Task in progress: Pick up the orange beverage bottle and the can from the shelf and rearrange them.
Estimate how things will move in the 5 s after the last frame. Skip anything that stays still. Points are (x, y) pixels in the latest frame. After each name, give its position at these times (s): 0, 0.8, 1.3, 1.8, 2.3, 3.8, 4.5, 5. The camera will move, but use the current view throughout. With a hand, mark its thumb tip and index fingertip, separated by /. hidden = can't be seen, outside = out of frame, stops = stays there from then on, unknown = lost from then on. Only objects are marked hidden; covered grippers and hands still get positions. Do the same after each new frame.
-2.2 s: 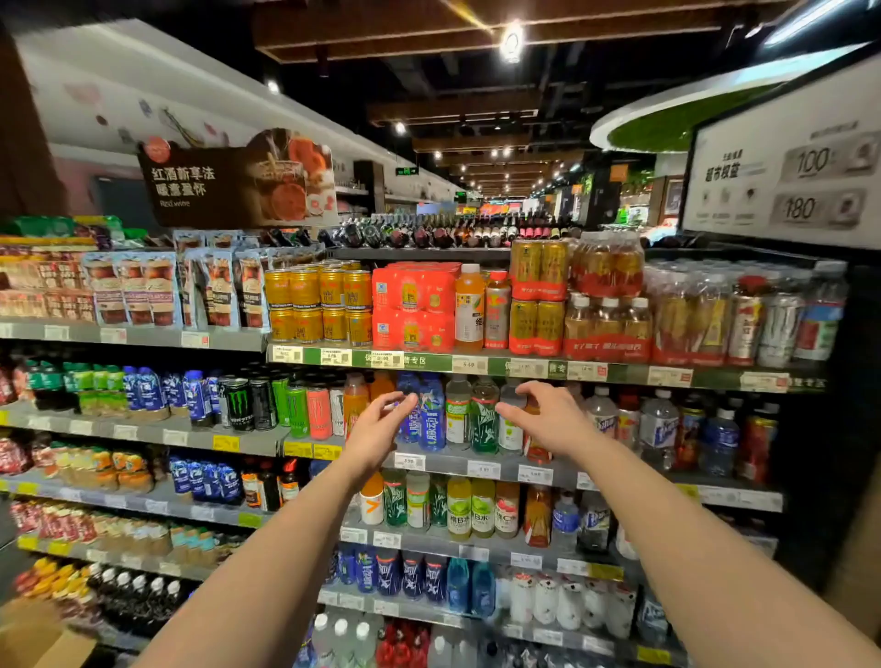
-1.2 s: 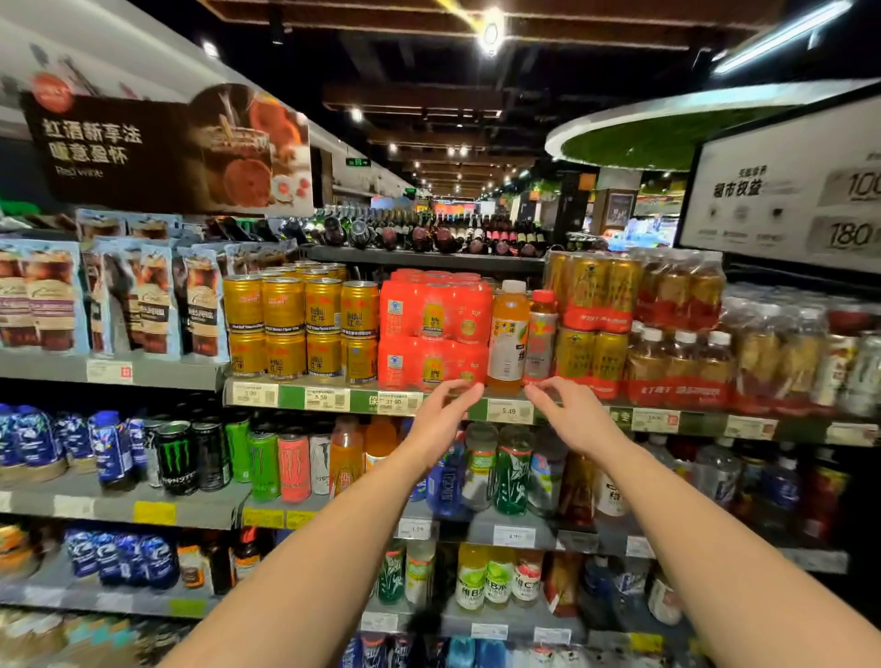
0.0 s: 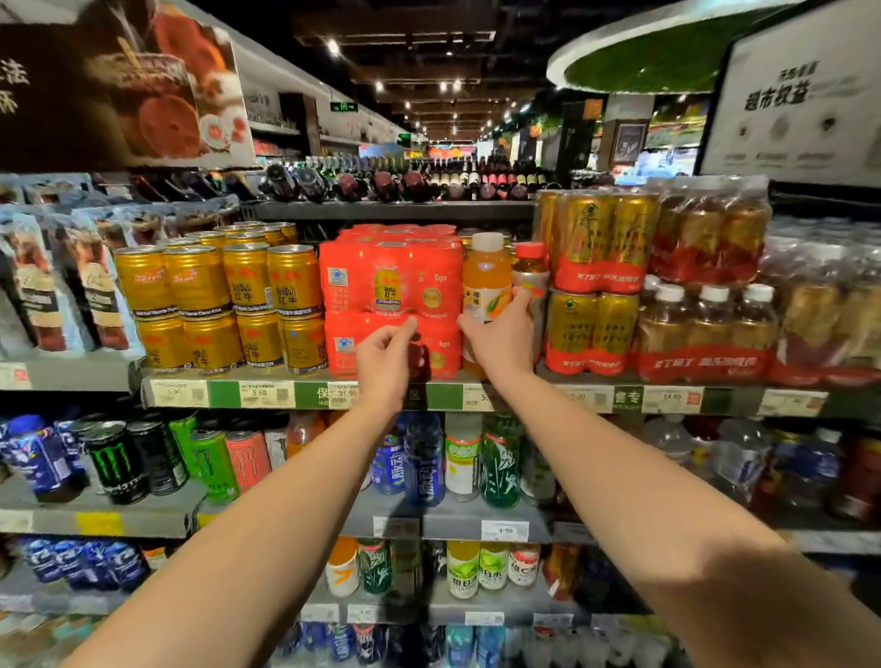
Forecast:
orange juice bottle with white cap: (485, 300) (573, 355) (735, 480) outside outside (814, 460) (788, 460) (786, 464)
tall red and gold can: (783, 461) (783, 461) (783, 461) (783, 461) (793, 452) (754, 474) (763, 475) (813, 487)
left hand: (414, 320)/(418, 340) (489, 400)/(491, 416) (623, 467)/(624, 480) (792, 493)/(773, 467) (805, 466)/(780, 433) (766, 464)/(725, 445) (775, 470)/(746, 447) (826, 477)/(782, 460)
right hand: (459, 314)/(502, 293) (529, 370)/(583, 334) (685, 478)/(746, 464) (860, 524)/(879, 512) outside (787, 472)/(817, 455) (766, 473)/(803, 465) (845, 479)/outside

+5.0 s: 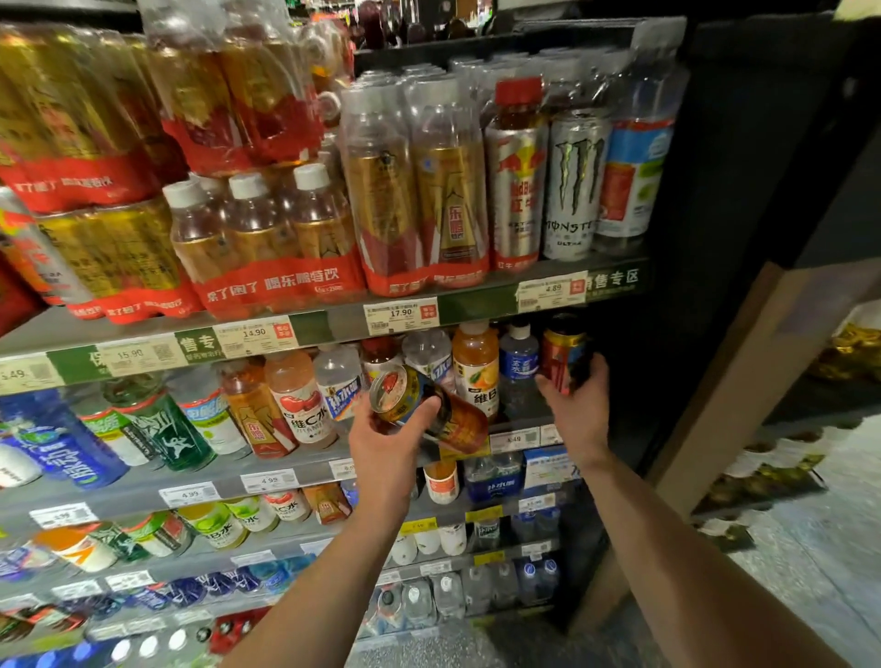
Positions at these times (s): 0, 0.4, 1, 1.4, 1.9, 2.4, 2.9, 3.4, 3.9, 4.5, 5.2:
tall red and gold can: (428, 410) (429, 413) (247, 401) outside outside outside outside outside stops
tall red and gold can: (563, 355) (564, 356) (449, 375) (237, 379) (116, 377) (132, 375) (217, 363) (242, 371) (243, 372) (224, 387) (109, 406)
silver Red Bull bottle with red cap: (38, 251) (38, 251) (38, 251) (38, 251) (38, 251) (38, 251) (38, 251) (34, 219) (21, 232) (6, 236) outside
left hand: (434, 399)/(407, 383) (435, 400)/(405, 386) (227, 395)/(181, 396) outside outside outside outside (49, 232)/outside (45, 219)/outside (20, 217)/outside outside
right hand: (533, 377)/(588, 355) (534, 378)/(577, 350) (409, 409)/(450, 365) (184, 430)/(229, 375) (46, 420)/(122, 351) (66, 412)/(134, 352) (154, 405)/(223, 340) (185, 418)/(240, 353) (168, 423)/(244, 350) (163, 434)/(227, 367) outside/(134, 400)

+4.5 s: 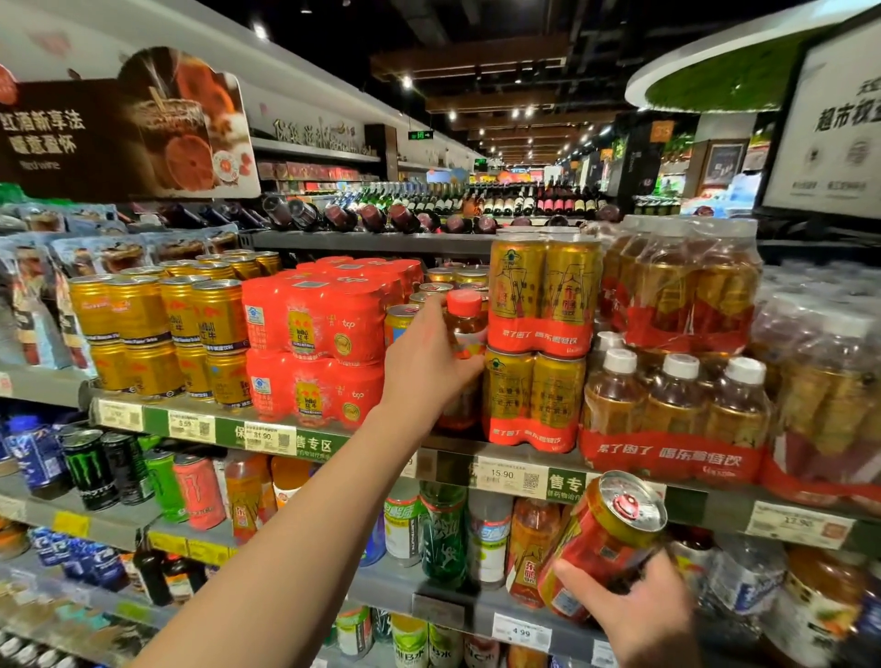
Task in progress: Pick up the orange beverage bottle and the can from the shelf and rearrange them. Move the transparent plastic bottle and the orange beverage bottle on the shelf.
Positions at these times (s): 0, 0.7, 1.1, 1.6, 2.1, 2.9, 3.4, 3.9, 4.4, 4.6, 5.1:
tall red and gold can: (602, 543) (565, 547) (542, 472) (463, 356) (454, 371) stops
silver Red Bull bottle with red cap: (464, 358) (440, 370) (377, 356) (254, 391) (257, 414) (397, 471) outside outside outside outside outside
left hand: (489, 350)/(453, 306) (474, 375)/(437, 328) (392, 351)/(343, 322) (237, 368)/(210, 355) (253, 403)/(215, 385) (419, 484)/(381, 423) outside/(648, 591) (696, 609)/(633, 570) (689, 571)/(627, 551) (678, 576)/(619, 550) (674, 592)/(622, 563)
right hand: (550, 576)/(596, 518) (502, 564)/(553, 538) (484, 505)/(538, 455) (422, 380)/(472, 362) (421, 378)/(482, 350) (391, 534)/(425, 457) outside outside outside outside outside

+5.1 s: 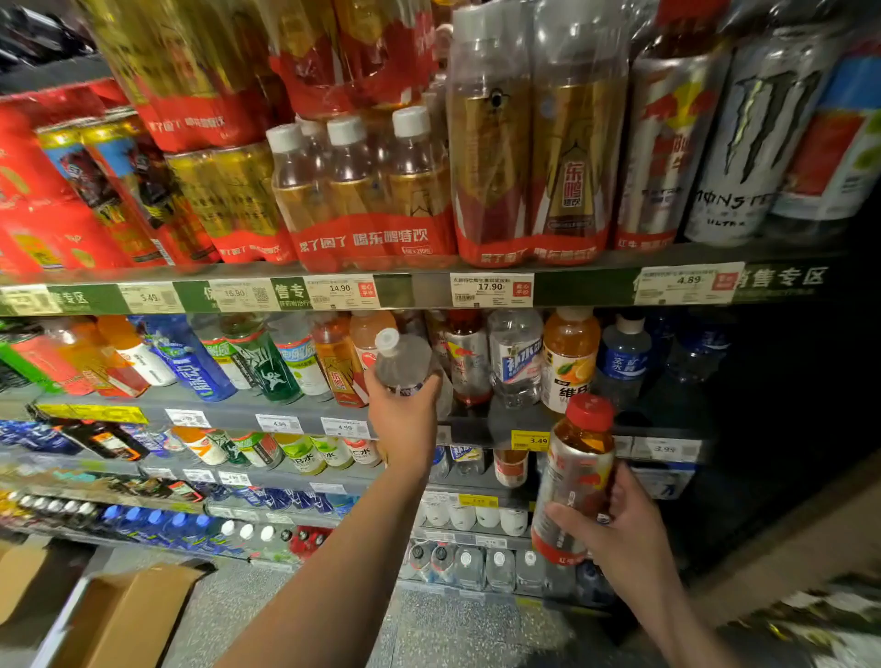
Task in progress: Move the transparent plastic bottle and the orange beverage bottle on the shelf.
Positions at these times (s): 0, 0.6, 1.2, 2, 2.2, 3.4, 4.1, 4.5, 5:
silver Red Bull bottle with red cap: (574, 478) (457, 415) (409, 362) (425, 357) stops
clear bottle with blue label and white cap: (407, 369) (276, 428) (214, 418) (352, 401) (421, 423) (684, 365) (677, 360) (673, 356) (668, 363)
amber energy drink bottle with clear cap: (339, 359) (339, 359) (339, 359) (339, 359) (339, 359) (341, 351) (340, 364) (311, 366) (372, 322)
left hand: (434, 374)/(393, 358) (272, 434)/(259, 413) (183, 425)/(203, 394) (330, 428)/(318, 387) (364, 407)/(357, 388) (367, 352)/(318, 336) (365, 377)/(315, 357) (332, 377)/(289, 352) (387, 353)/(363, 299)
right hand: (546, 516)/(572, 465) (437, 436)/(465, 402) (387, 371)/(425, 350) (305, 455)/(345, 406) (381, 463)/(399, 427) (649, 394)/(678, 367) (662, 394)/(683, 364) (606, 391)/(650, 365) (655, 273)/(696, 243)

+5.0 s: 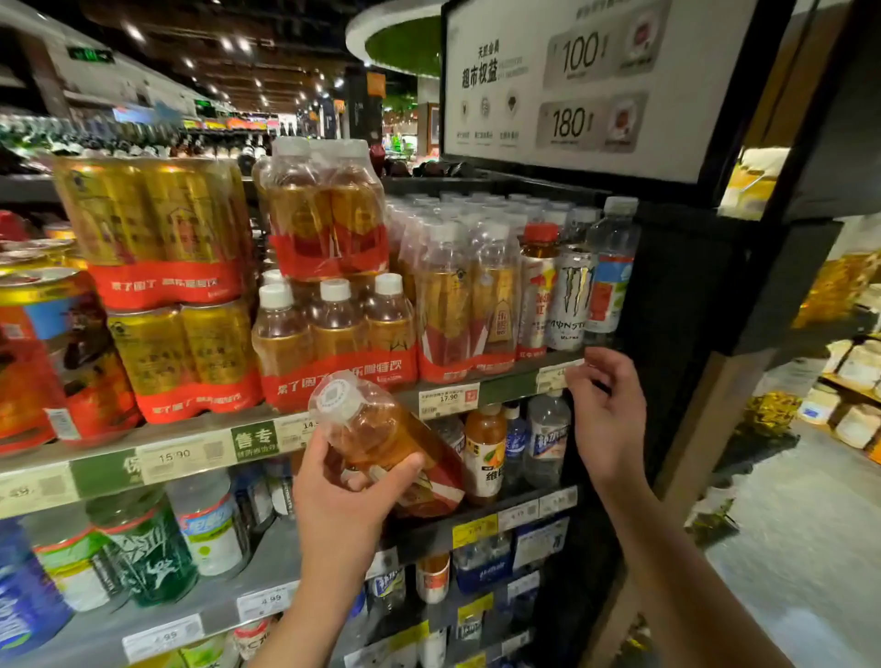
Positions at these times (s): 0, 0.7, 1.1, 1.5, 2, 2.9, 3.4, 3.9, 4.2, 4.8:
amber energy drink bottle with clear cap: (390, 443) (420, 378) (411, 406) (422, 414) (528, 309) (534, 278) (529, 273) (529, 288) stops
silver Red Bull bottle with red cap: (537, 292) (536, 291) (543, 295) (568, 302) (681, 359) (713, 385) (725, 397) (724, 404) (718, 406) (645, 437)
white Monster can: (570, 299) (570, 299) (570, 299) (570, 299) (570, 299) (570, 299) (570, 299) (596, 296) (594, 312) (496, 436)
left hand: (419, 465)/(373, 426) (469, 375)/(412, 362) (451, 416)/(397, 380) (463, 434)/(408, 384) (578, 313)/(524, 281) (584, 276)/(530, 244) (579, 288)/(572, 237) (632, 304)/(611, 265) (642, 312)/(610, 280) (544, 422)/(466, 422)
right hand: (571, 371)/(583, 352) (517, 275)/(529, 238) (520, 285)/(540, 245) (537, 310)/(578, 270) (664, 371)/(698, 336) (753, 411)/(743, 354) (774, 422)/(755, 363) (776, 429)/(755, 372) (771, 429)/(750, 375) (677, 466)/(663, 409)

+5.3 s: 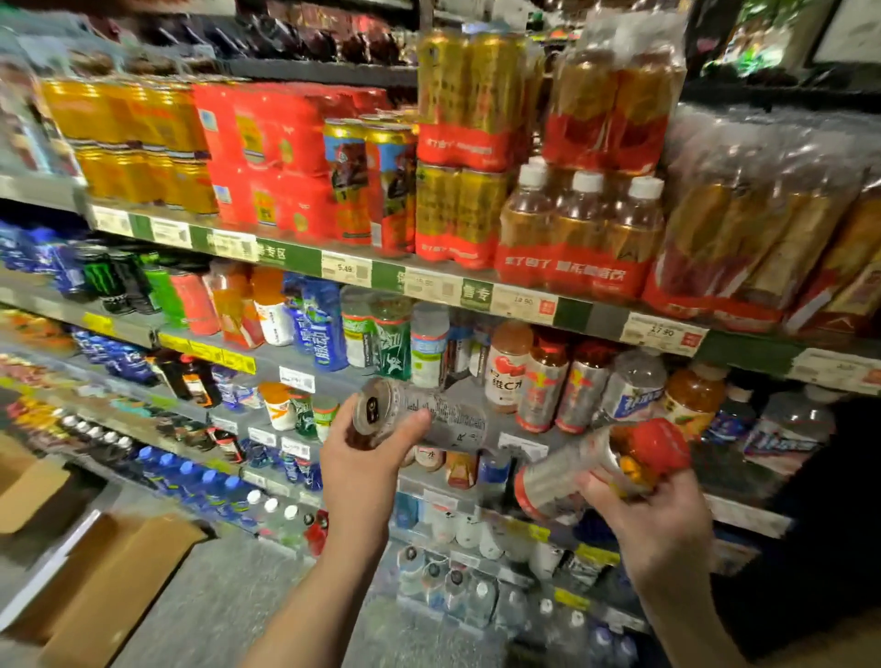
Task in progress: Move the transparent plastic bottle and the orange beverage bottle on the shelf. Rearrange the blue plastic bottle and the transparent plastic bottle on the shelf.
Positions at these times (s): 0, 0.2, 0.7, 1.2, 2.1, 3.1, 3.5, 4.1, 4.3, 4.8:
silver Red Bull bottle with red cap: (600, 468) (533, 451) (485, 374) (463, 369) stops
white Monster can: (424, 417) (349, 408) (355, 365) (344, 347) (202, 338) (139, 301) (167, 299) (224, 299) (227, 299) (220, 294)
amber energy drink bottle with clear cap: (235, 303) (235, 303) (235, 303) (235, 303) (235, 303) (228, 309) (232, 329) (267, 342) (267, 342) (291, 357)
left hand: (431, 412)/(403, 393) (360, 406)/(331, 385) (357, 353)/(344, 348) (346, 339)/(332, 337) (199, 325)/(187, 327) (139, 299)/(128, 288) (168, 296)/(162, 289) (240, 299)/(216, 289) (245, 294)/(217, 286) (242, 306)/(219, 297)
right hand: (578, 491)/(609, 452) (493, 457)/(536, 444) (450, 373)/(492, 355) (446, 352)/(481, 347) (265, 337)/(274, 327) (207, 318)/(241, 306) (203, 329)/(240, 325) (241, 349)/(253, 333) (236, 346)/(257, 343) (256, 361)/(285, 357)

